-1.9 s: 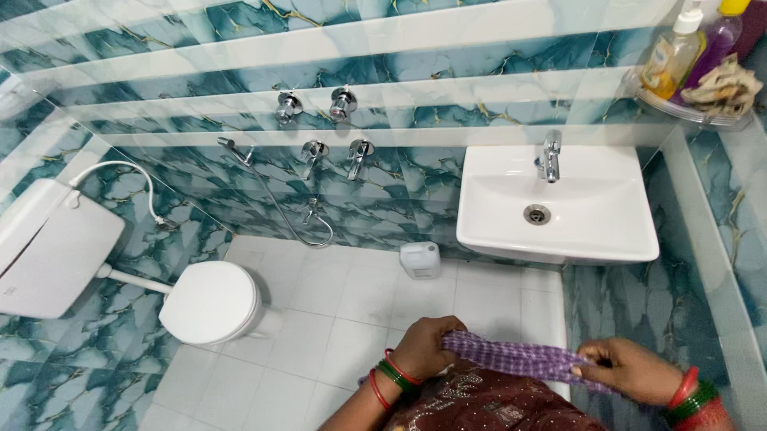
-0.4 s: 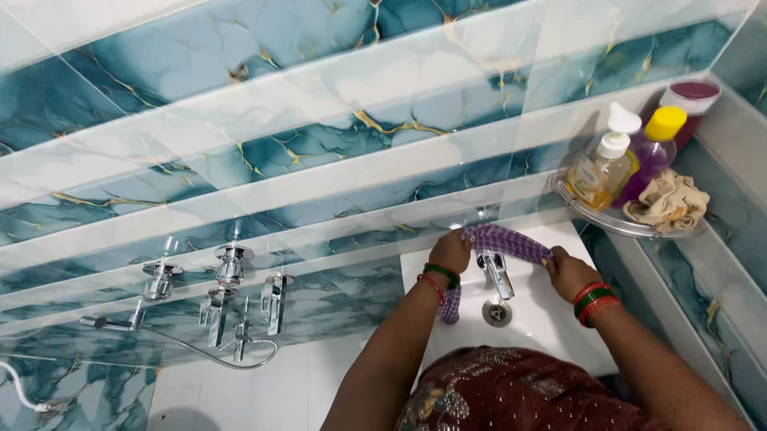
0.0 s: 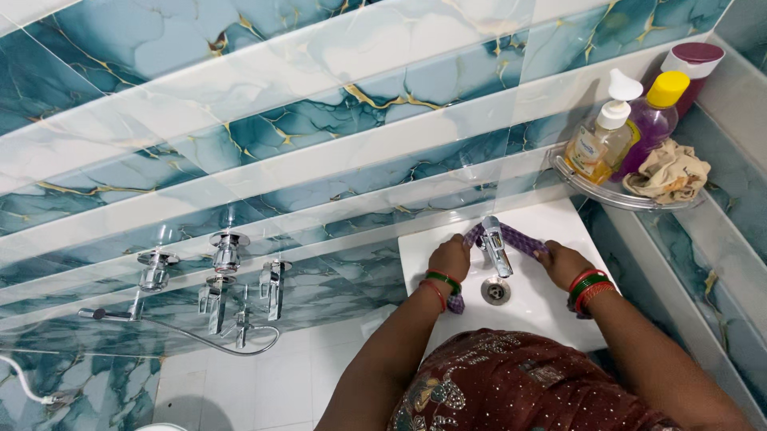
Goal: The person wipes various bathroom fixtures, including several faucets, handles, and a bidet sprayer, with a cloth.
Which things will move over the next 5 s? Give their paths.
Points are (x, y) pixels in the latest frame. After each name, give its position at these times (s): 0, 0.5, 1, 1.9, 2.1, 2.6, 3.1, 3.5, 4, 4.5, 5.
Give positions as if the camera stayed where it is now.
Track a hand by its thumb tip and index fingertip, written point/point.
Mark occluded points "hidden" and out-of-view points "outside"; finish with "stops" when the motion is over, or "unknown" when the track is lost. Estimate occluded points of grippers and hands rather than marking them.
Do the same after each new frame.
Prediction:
purple checkered cloth: (509, 236) (511, 237) (475, 244) (529, 235) (529, 223) (499, 224) (494, 246) (485, 256) (477, 252) (504, 239) (513, 246)
left hand: (467, 244)/(461, 245) (472, 266)/(464, 263) (467, 301)/(461, 298) (489, 237)/(481, 232) (489, 246)/(481, 242) (489, 315)/(481, 309) (486, 346)/(476, 334) (469, 358)/(460, 349) (458, 342)/(450, 330) (465, 265)/(458, 255) (467, 252)/(463, 242)
right hand: (537, 252)/(544, 252) (527, 260)/(533, 260) (521, 263)/(524, 252) (570, 318)/(573, 310) (574, 295)/(576, 286) (530, 223)/(536, 225) (519, 206)/(518, 199) (516, 212)/(515, 200) (510, 242)/(515, 240) (525, 320)/(531, 318) (552, 344)/(551, 332)

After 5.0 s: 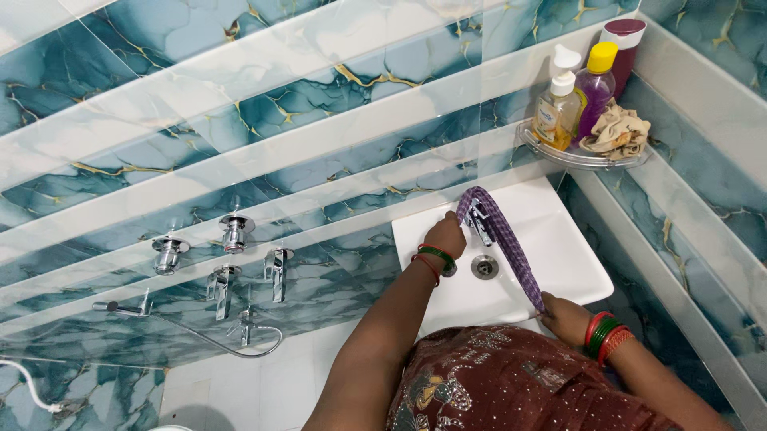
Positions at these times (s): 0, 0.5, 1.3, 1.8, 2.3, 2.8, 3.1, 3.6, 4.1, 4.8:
purple checkered cloth: (497, 224) (466, 203) (465, 213) (472, 218) (456, 217) (465, 211) (474, 219) (487, 249) (503, 250) (463, 225)
left hand: (455, 231)/(451, 223) (447, 289)/(437, 283) (445, 296)/(438, 293) (450, 271)/(443, 265) (437, 291)/(429, 282) (430, 286)/(423, 279) (437, 253)/(429, 247) (438, 224)/(437, 214) (445, 236)/(440, 226) (433, 316)/(425, 308)
right hand: (538, 314)/(537, 303) (499, 245)/(503, 242) (496, 262)/(500, 252) (468, 261)/(471, 258) (477, 184)/(488, 190) (490, 264)/(502, 265) (486, 311)/(493, 309) (516, 346)/(510, 346) (534, 342)/(536, 337) (505, 244)/(511, 246)

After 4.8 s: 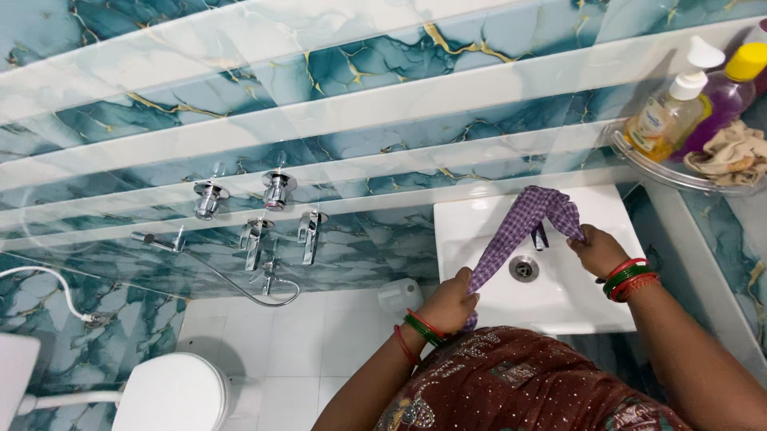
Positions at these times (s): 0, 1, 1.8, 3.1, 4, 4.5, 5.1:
purple checkered cloth: (527, 211) (509, 208) (554, 262) (524, 249) (513, 243) (522, 265) (519, 252)
left hand: (476, 297)/(469, 287) (497, 250)/(499, 226) (501, 263)/(501, 259) (521, 274)/(527, 234) (507, 249)/(509, 224) (519, 254)/(509, 242) (516, 228)/(506, 221)
right hand: (569, 239)/(574, 243) (530, 238)/(532, 236) (613, 247)/(610, 244) (541, 258)/(541, 243) (524, 230)/(528, 224) (528, 250)/(534, 243) (532, 230)/(539, 214)

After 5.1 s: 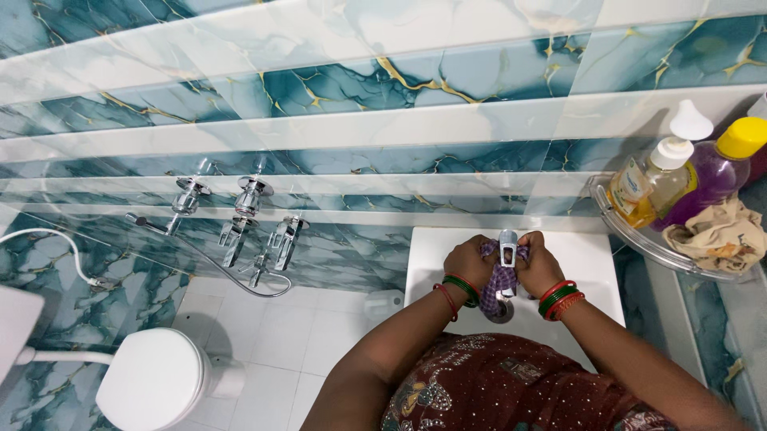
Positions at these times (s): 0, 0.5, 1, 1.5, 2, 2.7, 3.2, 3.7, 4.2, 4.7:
purple checkered cloth: (500, 278) (501, 296) (500, 285) (506, 301) (501, 288) (501, 283) (498, 280) (499, 293) (502, 274) (504, 286)
left hand: (497, 254)/(489, 246) (499, 276)/(485, 278) (497, 259)/(487, 262) (500, 278)/(492, 278) (498, 265)/(489, 259) (500, 269)/(490, 264) (502, 267)/(488, 266) (500, 281)/(490, 271) (501, 259)/(486, 252) (500, 293)/(496, 281)
right hand: (516, 257)/(525, 242) (507, 281)/(517, 272) (511, 267)/(520, 260) (515, 284)/(521, 278) (513, 270)/(522, 263) (511, 262)/(519, 258) (510, 261)/(519, 258) (503, 273)/(515, 268) (511, 253)/(521, 250) (509, 277)/(518, 272)

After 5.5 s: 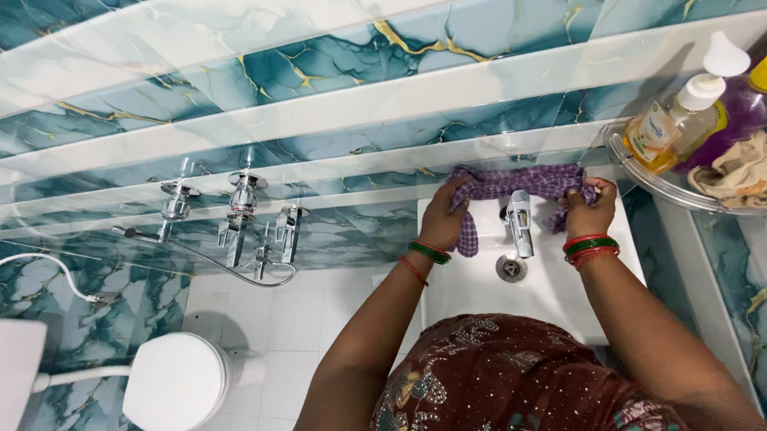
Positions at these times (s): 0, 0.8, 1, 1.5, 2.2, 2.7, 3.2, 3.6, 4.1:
purple checkered cloth: (518, 181) (511, 203) (517, 199) (546, 204) (469, 233) (468, 279) (445, 358) (495, 390) outside
left hand: (467, 205)/(468, 179) (478, 243)/(500, 207) (481, 236)/(508, 194) (485, 237)/(513, 208) (413, 274)/(433, 251) (411, 358)/(437, 335) (392, 353)/(401, 344) (430, 360)/(446, 348) outside
right hand: (567, 187)/(582, 177) (534, 237)/(534, 227) (533, 225)/(534, 213) (591, 227)/(595, 224) (543, 252)/(540, 228) (520, 249)/(516, 223) (504, 390)/(506, 388) outside outside

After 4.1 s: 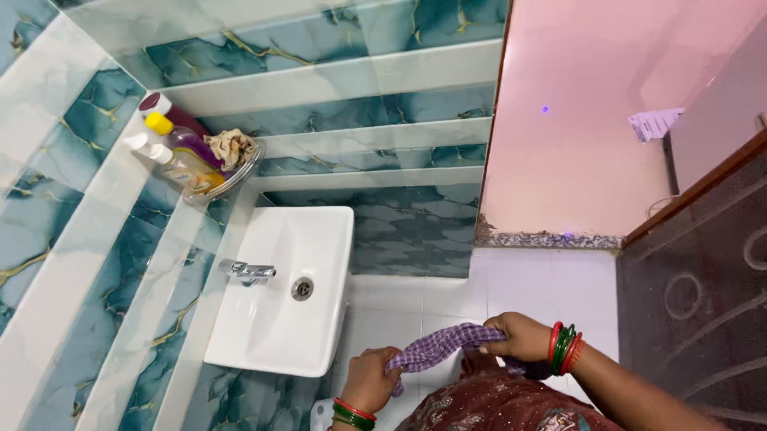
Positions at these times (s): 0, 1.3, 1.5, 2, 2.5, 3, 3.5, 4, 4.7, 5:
purple checkered cloth: (441, 344) outside outside outside outside outside outside outside stops
left hand: (400, 371)/(401, 357) outside outside outside outside outside outside outside outside outside
right hand: (481, 352)/(482, 348) outside outside/(291, 430) outside outside outside (143, 430)/(132, 420) outside outside/(87, 425) outside

